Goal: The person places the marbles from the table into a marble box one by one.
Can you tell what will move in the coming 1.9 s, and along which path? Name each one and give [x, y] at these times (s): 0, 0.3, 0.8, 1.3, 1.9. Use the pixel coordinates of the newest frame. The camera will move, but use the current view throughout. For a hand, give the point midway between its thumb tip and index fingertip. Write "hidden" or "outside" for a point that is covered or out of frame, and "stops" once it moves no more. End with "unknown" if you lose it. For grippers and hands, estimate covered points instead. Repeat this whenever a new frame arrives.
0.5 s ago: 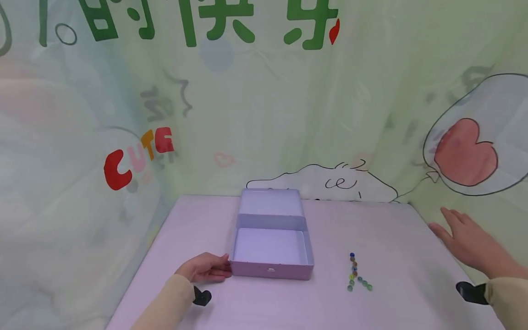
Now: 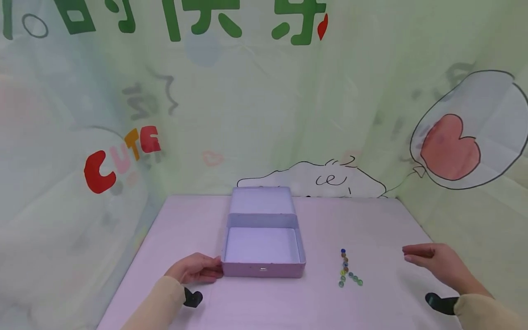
light green glass marble: [360, 282] [360, 282] [360, 282] [361, 282] [377, 282]
right hand: [413, 253] [390, 270] [374, 281] [370, 283] [388, 282]

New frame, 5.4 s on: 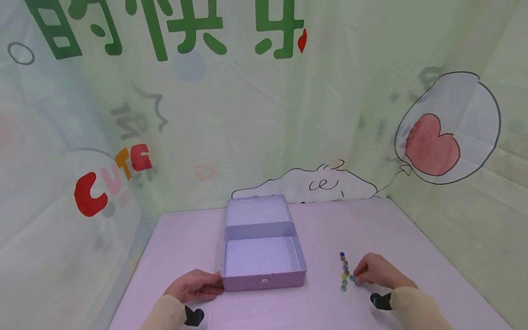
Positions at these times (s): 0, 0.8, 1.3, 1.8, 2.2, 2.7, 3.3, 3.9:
teal green glass marble: [356, 280] [367, 276] [319, 254] [265, 253] [259, 257] [245, 265] stops
right hand: [367, 277] [376, 273] [332, 252] [281, 250] [280, 253] [284, 247] [355, 237] [366, 272]

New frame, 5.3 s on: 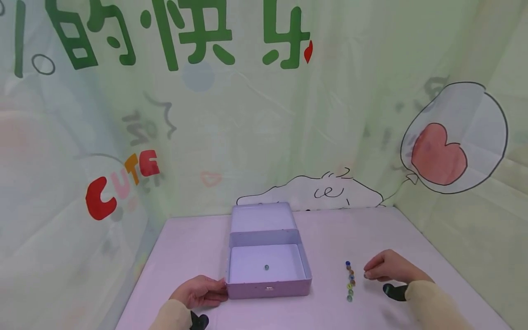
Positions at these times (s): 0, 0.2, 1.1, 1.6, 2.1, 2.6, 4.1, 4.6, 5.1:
blue-gray glass marble: [365, 276] [371, 271] [274, 252] [265, 261] [259, 276] stops
dark blue glass marble: [348, 263] [348, 263] [348, 263] [348, 263] [348, 263] hidden [346, 258] [349, 255] [364, 252]
right hand: [376, 272] [380, 265] [291, 250] [285, 260] [285, 256] [323, 238] [356, 259] [359, 253] [372, 248]

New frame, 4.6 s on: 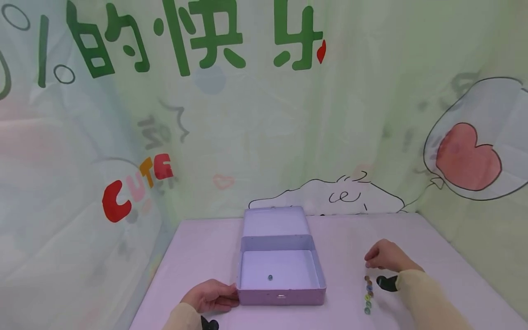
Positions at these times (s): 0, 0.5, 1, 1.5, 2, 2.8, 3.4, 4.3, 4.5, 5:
dark blue glass marble: [366, 265] [382, 262] [322, 255] [298, 254] [280, 271] [266, 275] stops
right hand: [378, 262] [392, 258] [335, 251] [313, 251] [296, 265] [296, 265] [324, 247] [381, 265] [379, 271] [376, 276]

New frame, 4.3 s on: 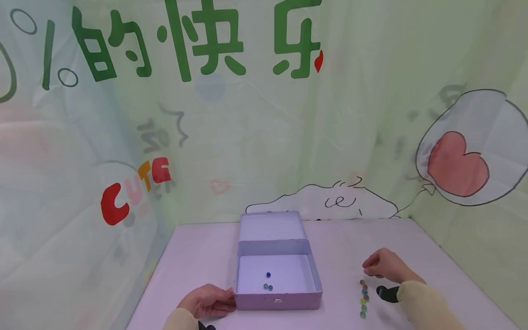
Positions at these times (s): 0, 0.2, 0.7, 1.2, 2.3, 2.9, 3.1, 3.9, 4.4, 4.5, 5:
amber glass marble: [362, 282] [362, 282] [362, 281] [363, 276] [315, 257] [282, 272] [280, 274] [267, 284] stops
right hand: [376, 269] [375, 275] [372, 279] [373, 275] [328, 255] [294, 268] [293, 270] [294, 267] [351, 250] [366, 251] [380, 274]

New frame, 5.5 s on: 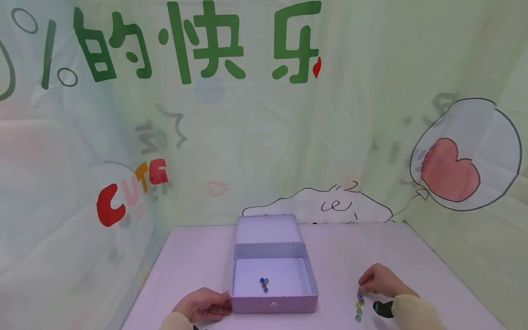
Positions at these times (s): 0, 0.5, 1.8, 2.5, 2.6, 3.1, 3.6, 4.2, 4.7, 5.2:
reddish brown glass marble: [361, 290] [359, 289] [306, 261] [272, 276] [271, 277] [268, 290] stops
right hand: [372, 285] [369, 287] [318, 258] [287, 273] [286, 274] [288, 271] [325, 249] [379, 260] [369, 285] [365, 292]

